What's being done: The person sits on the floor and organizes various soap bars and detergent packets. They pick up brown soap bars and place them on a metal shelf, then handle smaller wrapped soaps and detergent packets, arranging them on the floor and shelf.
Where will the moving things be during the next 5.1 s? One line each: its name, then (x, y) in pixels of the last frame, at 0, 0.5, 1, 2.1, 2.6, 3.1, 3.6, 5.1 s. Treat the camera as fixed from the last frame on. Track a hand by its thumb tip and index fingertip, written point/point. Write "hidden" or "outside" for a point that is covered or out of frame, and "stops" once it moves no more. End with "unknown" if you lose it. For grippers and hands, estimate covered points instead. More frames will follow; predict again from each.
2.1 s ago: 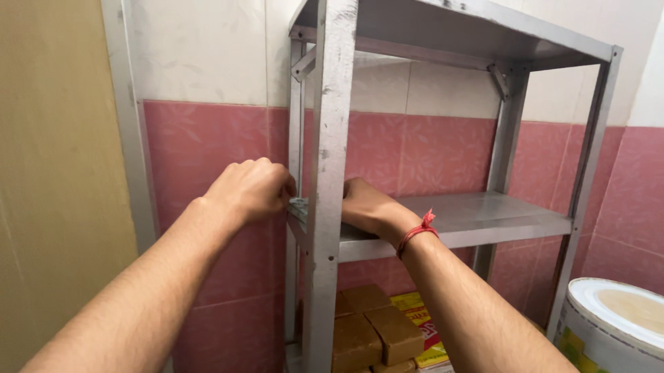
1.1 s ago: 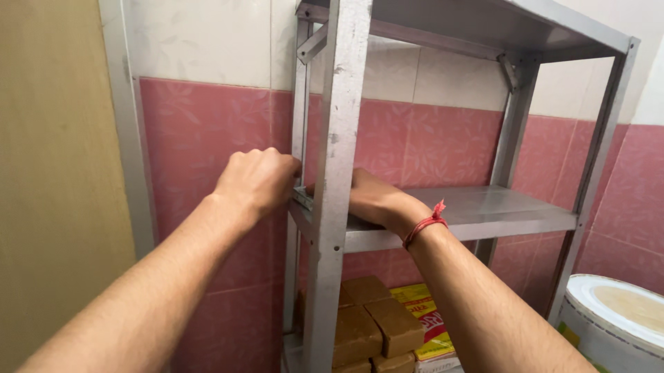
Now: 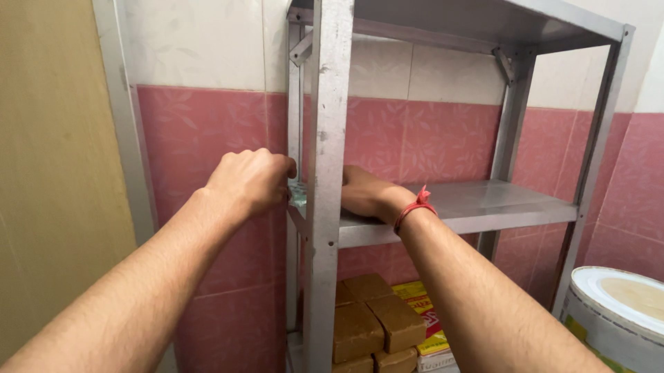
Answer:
teal patterned soap packet: (298, 193) (300, 192) (299, 190) hidden (329, 189) hidden hidden hidden
left hand: (277, 189)/(287, 176) (281, 180)/(291, 169) (281, 161)/(285, 157) (453, 281)/(440, 282) outside outside outside outside
right hand: (311, 190)/(320, 185) (313, 187)/(319, 183) (313, 172)/(319, 165) (544, 290)/(514, 276) outside outside outside outside

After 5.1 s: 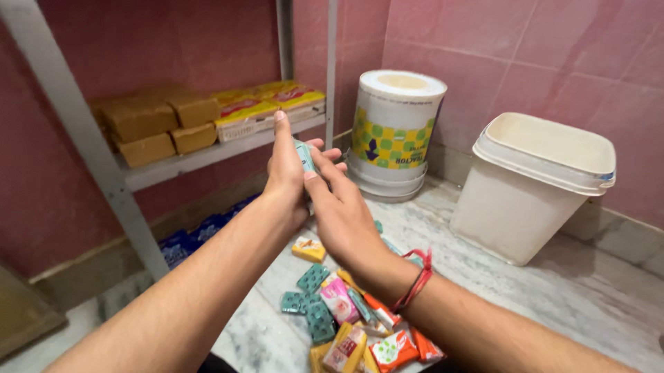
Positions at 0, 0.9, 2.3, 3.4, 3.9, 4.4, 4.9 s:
teal patterned soap packet: (302, 155) (254, 286) (255, 263) (238, 280) (234, 282) (224, 279) (223, 279)
teal patterned soap packet: (306, 157) (263, 291) (267, 279) (250, 293) (255, 311) (242, 292) (244, 298)
left hand: (275, 118)/(318, 145) (239, 275)/(267, 276) (232, 272)/(259, 268) (222, 282)/(255, 277) (199, 287)/(250, 273) (200, 285)/(251, 270) (217, 283)/(253, 271)
right hand: (310, 181)/(310, 155) (251, 317)/(264, 292) (268, 296)/(272, 272) (236, 332)/(242, 294) (254, 319)/(253, 295) (237, 315)/(232, 288) (243, 317)/(234, 289)

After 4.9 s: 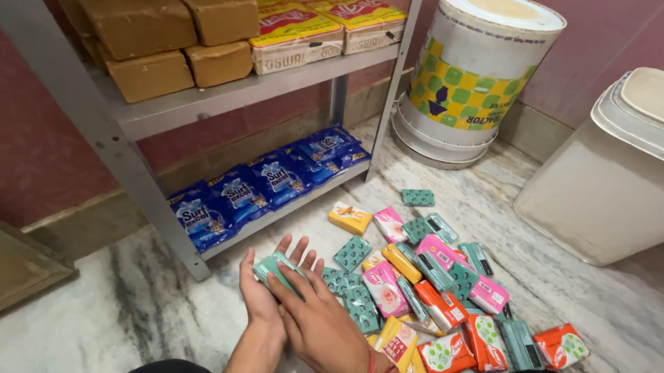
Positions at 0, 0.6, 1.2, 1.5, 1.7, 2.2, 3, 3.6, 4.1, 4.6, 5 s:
teal patterned soap packet: (266, 274) (259, 251) (267, 277) (278, 274) (264, 283) (273, 277) (269, 272) (276, 283) (282, 278) (275, 286) (281, 282)
teal patterned soap packet: (279, 271) (280, 283) (296, 286) (317, 201) (279, 275) (292, 266) (307, 284) (287, 275) (329, 213) (286, 280) (312, 243)
left hand: (245, 247)/(288, 236) (227, 242)/(257, 234) (234, 245)/(275, 236) (224, 243)/(276, 229) (227, 245)/(277, 231) (233, 242)/(277, 229) (224, 244)/(273, 229) (236, 245)/(289, 233) (233, 244)/(283, 230) (239, 246)/(287, 236) (239, 242)/(294, 229)
right hand: (281, 301)/(270, 265) (310, 281)/(286, 261) (298, 310)/(298, 272) (302, 257)/(318, 214) (275, 305)/(276, 267) (296, 289)/(311, 234) (306, 300)/(315, 268) (287, 315)/(294, 279) (316, 264)/(350, 213) (290, 323)/(297, 284) (333, 264)/(318, 252)

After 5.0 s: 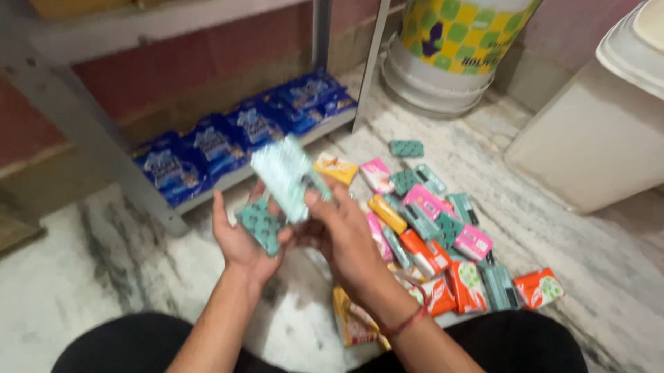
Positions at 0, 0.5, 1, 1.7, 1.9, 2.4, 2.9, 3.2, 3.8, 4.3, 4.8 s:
teal patterned soap packet: (260, 223) (257, 217) (270, 222) (255, 208) (230, 131) hidden hidden hidden hidden hidden hidden
teal patterned soap packet: (289, 177) (277, 221) (314, 155) (271, 195) (294, 118) hidden hidden hidden hidden hidden hidden
left hand: (211, 182)/(272, 167) (231, 184)/(275, 173) (222, 184)/(276, 173) (223, 145)/(266, 153) (206, 62)/(225, 18) unknown
right hand: (312, 198)/(298, 189) (275, 255)/(310, 227) (295, 206)/(311, 157) (291, 217)/(290, 191) (310, 136)/(302, 116) unknown

